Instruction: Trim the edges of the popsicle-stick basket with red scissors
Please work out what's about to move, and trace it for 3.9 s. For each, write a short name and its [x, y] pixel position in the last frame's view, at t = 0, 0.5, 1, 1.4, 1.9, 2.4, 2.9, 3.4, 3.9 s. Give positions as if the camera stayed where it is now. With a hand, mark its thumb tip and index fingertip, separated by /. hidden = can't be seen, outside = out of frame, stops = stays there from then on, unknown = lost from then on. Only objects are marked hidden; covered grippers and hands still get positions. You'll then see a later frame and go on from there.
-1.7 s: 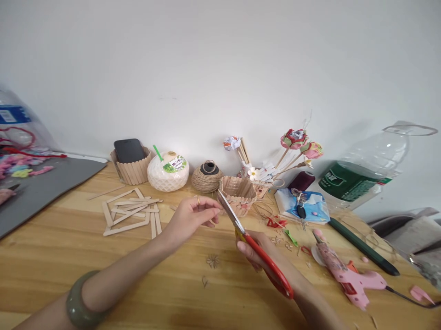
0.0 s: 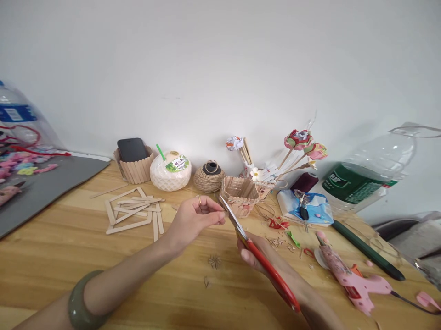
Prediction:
small wooden stick piece: [225, 214] [224, 211] [220, 202] [223, 206] [223, 212] stops
left hand: [225, 213]/[220, 212] [225, 208]/[211, 203] [219, 200]/[218, 198] [222, 204]/[218, 206] [225, 211]/[223, 213] [224, 210]/[223, 215] [226, 212]/[225, 216] stops
right hand: [239, 250]/[248, 259] [238, 247]/[250, 257] [243, 238]/[249, 255] [235, 247]/[241, 255] [229, 249]/[241, 256] stops

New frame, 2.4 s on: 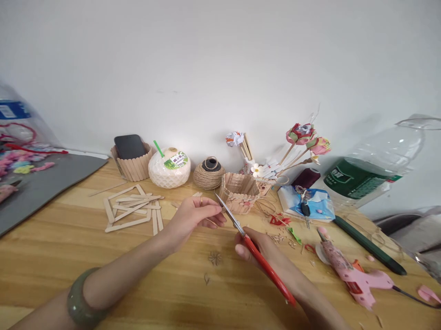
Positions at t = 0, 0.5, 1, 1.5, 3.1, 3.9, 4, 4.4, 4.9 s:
small wooden stick piece: [223, 209] [225, 210] [224, 211] [224, 212] [224, 215] [220, 223] stops
left hand: [224, 207]/[223, 212] [226, 209]/[225, 213] [226, 211]/[225, 214] [225, 210]/[224, 214] [226, 215]/[226, 220] [220, 223]/[221, 226] [221, 225]/[221, 227] stops
right hand: [229, 245]/[242, 253] [229, 248]/[244, 254] [229, 246]/[247, 254] [230, 248]/[248, 254] [231, 244]/[247, 256] [229, 237]/[250, 254] stops

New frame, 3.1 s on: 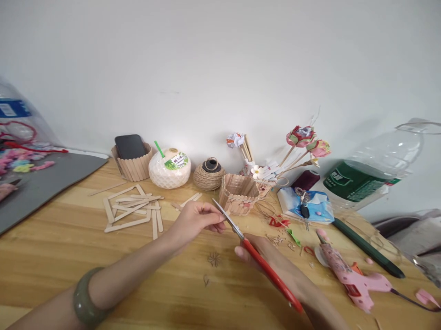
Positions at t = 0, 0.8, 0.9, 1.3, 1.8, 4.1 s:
red-handled scissors: [245, 241] [239, 234] [239, 235] [239, 236] [239, 237] [262, 213]
small wooden stick piece: [225, 217] [220, 225] [220, 226] [220, 228] [219, 228] [170, 204]
left hand: [226, 217]/[226, 222] [221, 225]/[222, 227] [221, 227]/[222, 229] [222, 228]/[221, 230] [220, 229]/[220, 231] [177, 207]/[178, 208]
right hand: [232, 246]/[247, 258] [229, 239]/[250, 257] [229, 239]/[251, 257] [228, 239]/[251, 258] [226, 240]/[251, 257] [241, 223]/[247, 225]

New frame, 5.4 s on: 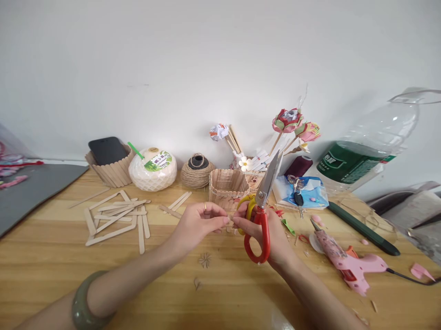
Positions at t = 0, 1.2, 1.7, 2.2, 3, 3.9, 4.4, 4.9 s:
red-handled scissors: [260, 207] [257, 210] [251, 211] [239, 228] [239, 228] [274, 284] [286, 310] [303, 287]
small wooden stick piece: [231, 219] [229, 221] [226, 211] [214, 196] [214, 198] [242, 247] [250, 277] [226, 237]
left hand: [230, 219]/[227, 218] [227, 221]/[225, 223] [223, 211]/[222, 214] [212, 195]/[212, 199] [213, 197]/[212, 199] [244, 246]/[243, 249] [251, 275]/[252, 283] [229, 237]/[224, 242]
right hand: [230, 218]/[238, 219] [231, 221]/[237, 218] [229, 221]/[236, 222] [219, 241]/[231, 242] [221, 240]/[238, 245] [257, 292]/[298, 317] [275, 315]/outside [288, 294]/[314, 325]

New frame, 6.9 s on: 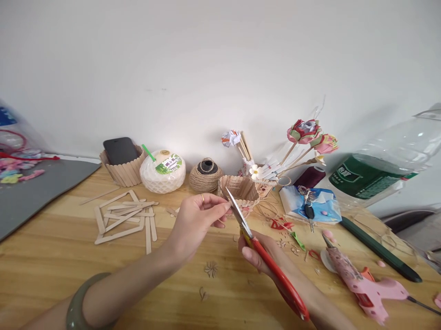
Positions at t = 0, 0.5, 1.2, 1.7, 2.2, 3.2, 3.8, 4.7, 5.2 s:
red-handled scissors: [253, 239] [253, 241] [254, 242] [255, 243] [254, 243] [255, 243] [256, 243] [286, 225] [281, 225]
small wooden stick piece: [232, 204] [231, 205] [229, 206] [232, 206] [232, 207] [231, 208] [231, 208] [227, 258] hidden
left hand: [231, 203]/[230, 207] [231, 204]/[229, 208] [229, 204]/[230, 209] [233, 205]/[231, 209] [232, 205]/[231, 209] [231, 206]/[230, 209] [230, 207]/[230, 211] [226, 254]/[230, 260] [213, 241]/[215, 247]
right hand: [237, 247]/[251, 259] [235, 247]/[254, 257] [233, 249]/[255, 259] [242, 250]/[250, 261] [242, 248]/[254, 259] [236, 249]/[260, 261] [236, 248]/[263, 260] [280, 223]/[273, 245] [277, 224]/[270, 244]

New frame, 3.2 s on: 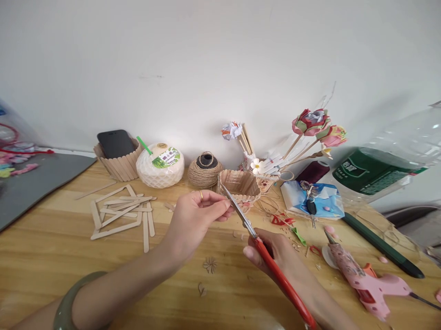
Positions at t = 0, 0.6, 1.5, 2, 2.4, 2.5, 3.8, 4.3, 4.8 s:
red-handled scissors: [256, 239] [257, 240] [289, 221] [284, 221] [284, 220] [284, 219] [287, 222] [284, 232] [282, 232]
small wooden stick piece: [231, 204] [231, 203] [227, 254] hidden hidden hidden [254, 236] [258, 238] [255, 236]
left hand: [231, 201]/[230, 204] [230, 202]/[231, 206] [226, 250]/[229, 256] [212, 237]/[214, 243] [203, 223]/[207, 229] [203, 217]/[208, 223] [254, 236]/[253, 234] [252, 237]/[264, 242] [251, 238]/[255, 235]
right hand: [236, 246]/[261, 258] [236, 244]/[264, 257] [283, 220]/[275, 242] [280, 220]/[272, 241] [279, 220]/[275, 245] [279, 221]/[277, 246] [267, 228]/[277, 249] [256, 240]/[259, 250] [257, 243]/[261, 246]

